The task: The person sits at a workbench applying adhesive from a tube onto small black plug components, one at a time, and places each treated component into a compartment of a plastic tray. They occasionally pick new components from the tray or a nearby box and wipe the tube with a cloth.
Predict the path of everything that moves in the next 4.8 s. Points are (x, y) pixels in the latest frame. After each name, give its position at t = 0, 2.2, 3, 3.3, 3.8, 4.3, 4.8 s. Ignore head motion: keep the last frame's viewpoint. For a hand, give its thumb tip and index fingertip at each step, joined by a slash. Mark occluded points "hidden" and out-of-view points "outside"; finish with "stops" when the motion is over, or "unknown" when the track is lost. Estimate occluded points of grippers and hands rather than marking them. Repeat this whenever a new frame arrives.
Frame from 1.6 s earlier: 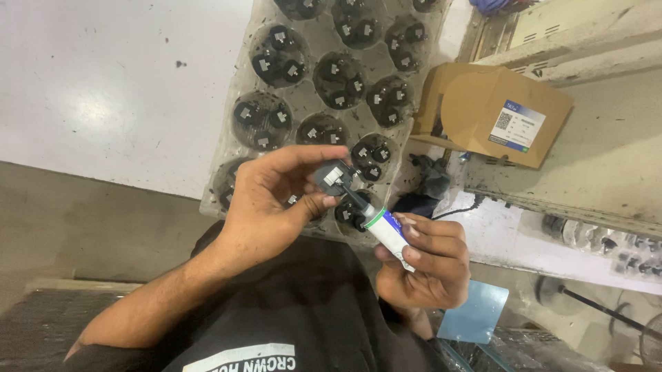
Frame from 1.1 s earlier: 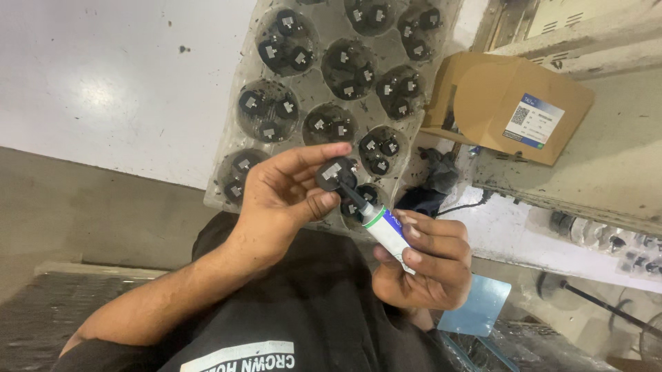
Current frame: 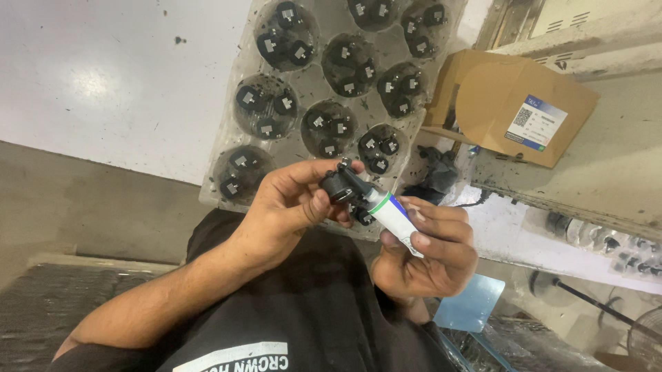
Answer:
white adhesive tube: (394, 218) (529, 252) (560, 268) (563, 289) (566, 298) stops
black plug component: hidden outside (502, 214) (538, 248) (541, 260) (533, 255) (523, 252)
left hand: (324, 193)/(347, 166) outside (502, 232)/(508, 197) (524, 258)/(551, 233) (516, 268)/(559, 246) (517, 267)/(550, 240) (522, 270)/(533, 236)
right hand: (388, 226)/(419, 235) (527, 258)/(551, 265) (563, 284)/(582, 272) (550, 295)/(583, 305) (558, 305)/(584, 314) (562, 306)/(587, 316) (560, 301)/(584, 314)

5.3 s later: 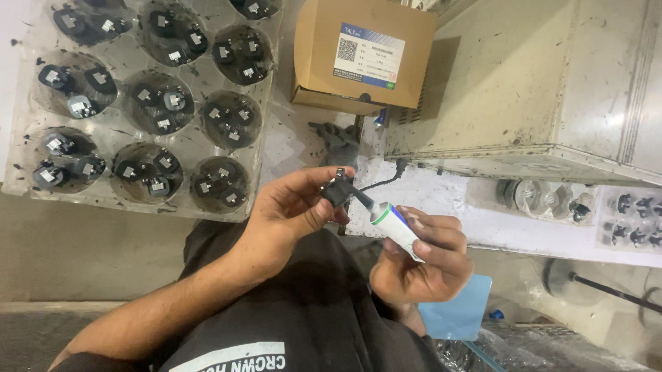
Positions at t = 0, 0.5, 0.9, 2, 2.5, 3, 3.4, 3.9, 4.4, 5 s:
white adhesive tube: (395, 227) (380, 216) (367, 200) (303, 148) (289, 169) (249, 179) (133, 136) (16, 135) outside (1, 133)
black plug component: (337, 190) (329, 184) (314, 175) hidden hidden hidden hidden hidden hidden hidden
black plug component: hidden hidden hidden hidden hidden hidden (20, 23) outside outside outside
left hand: (330, 207)/(343, 175) (322, 199)/(337, 171) (301, 183)/(322, 159) unknown
right hand: (390, 233)/(422, 243) (373, 220)/(403, 231) (360, 206)/(390, 214) (297, 156)/(326, 162) (283, 176)/(315, 185) (244, 189)/(275, 192) (120, 160)/(164, 146) (6, 148)/(38, 155) outside/(8, 156) outside/(14, 151)

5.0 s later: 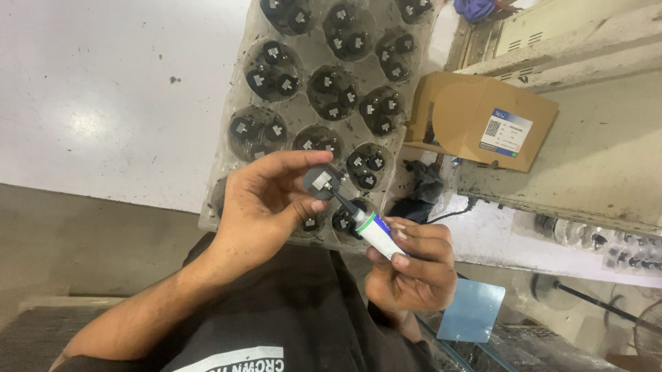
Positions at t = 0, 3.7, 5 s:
white adhesive tube: (379, 236) (435, 235) (380, 242)
left hand: (321, 205)/(327, 158) outside (319, 213)/(331, 169)
right hand: (370, 243)/(400, 253) (445, 248)/(455, 242) (372, 245)/(403, 262)

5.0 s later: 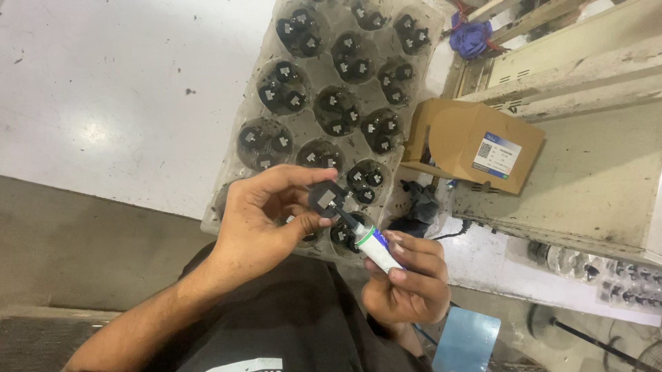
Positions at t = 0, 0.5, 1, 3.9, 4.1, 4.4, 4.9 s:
white adhesive tube: (376, 249) (380, 247) (380, 247) (435, 286) (438, 315) (462, 360) outside
left hand: (320, 218)/(333, 177) (327, 220)/(338, 176) (323, 216)/(332, 175) (328, 28)/(337, 13) unknown
right hand: (368, 252)/(398, 269) (375, 246)/(402, 264) (371, 246)/(399, 263) (432, 291)/(453, 299) (436, 322)/(455, 325) (467, 371)/(474, 365) outside

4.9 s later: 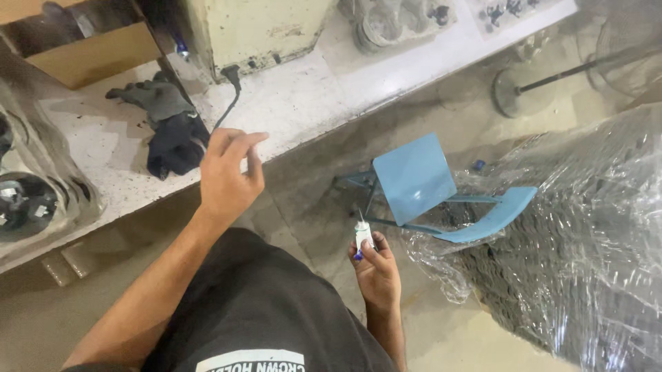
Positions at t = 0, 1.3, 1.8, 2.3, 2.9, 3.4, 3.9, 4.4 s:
white adhesive tube: (363, 237) outside hidden hidden (449, 1) outside outside outside
black plug component: hidden outside outside outside outside outside (513, 6) (194, 132)
partly filled clear plastic tray: (401, 23) (401, 23) outside outside outside outside (513, 27) (220, 202)
left hand: (251, 151)/(260, 137) (408, 64)/(400, 64) (404, 34)/(403, 46) (375, 51)/(374, 57) (365, 70)/(355, 55) (389, 74)/(377, 54) (425, 157)/(400, 125) outside
right hand: (366, 245)/(371, 232) outside unknown

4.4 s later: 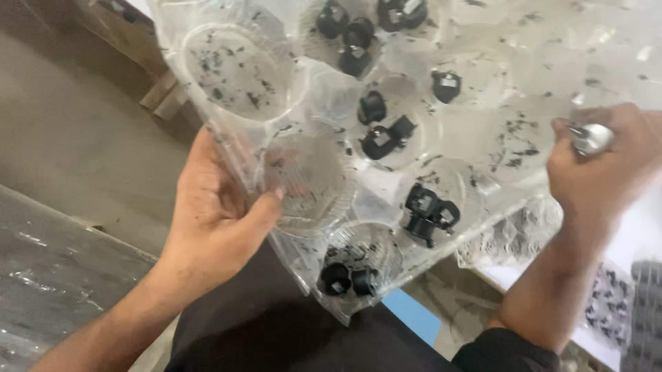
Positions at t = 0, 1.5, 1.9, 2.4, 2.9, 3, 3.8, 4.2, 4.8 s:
white adhesive tube: (591, 138) (341, 15) (319, 24) (319, 66) outside outside outside outside outside
black plug component: (446, 86) outside outside outside outside outside outside outside outside
partly filled clear plastic tray: (424, 114) outside outside stops
left hand: (275, 193)/(263, 119) (220, 52)/(213, 59) outside outside outside outside outside outside outside
right hand: (564, 133)/(579, 134) (329, 10)/(337, 10) (315, 22)/(327, 17) (320, 66)/(331, 70) (315, 0)/outside outside outside outside outside

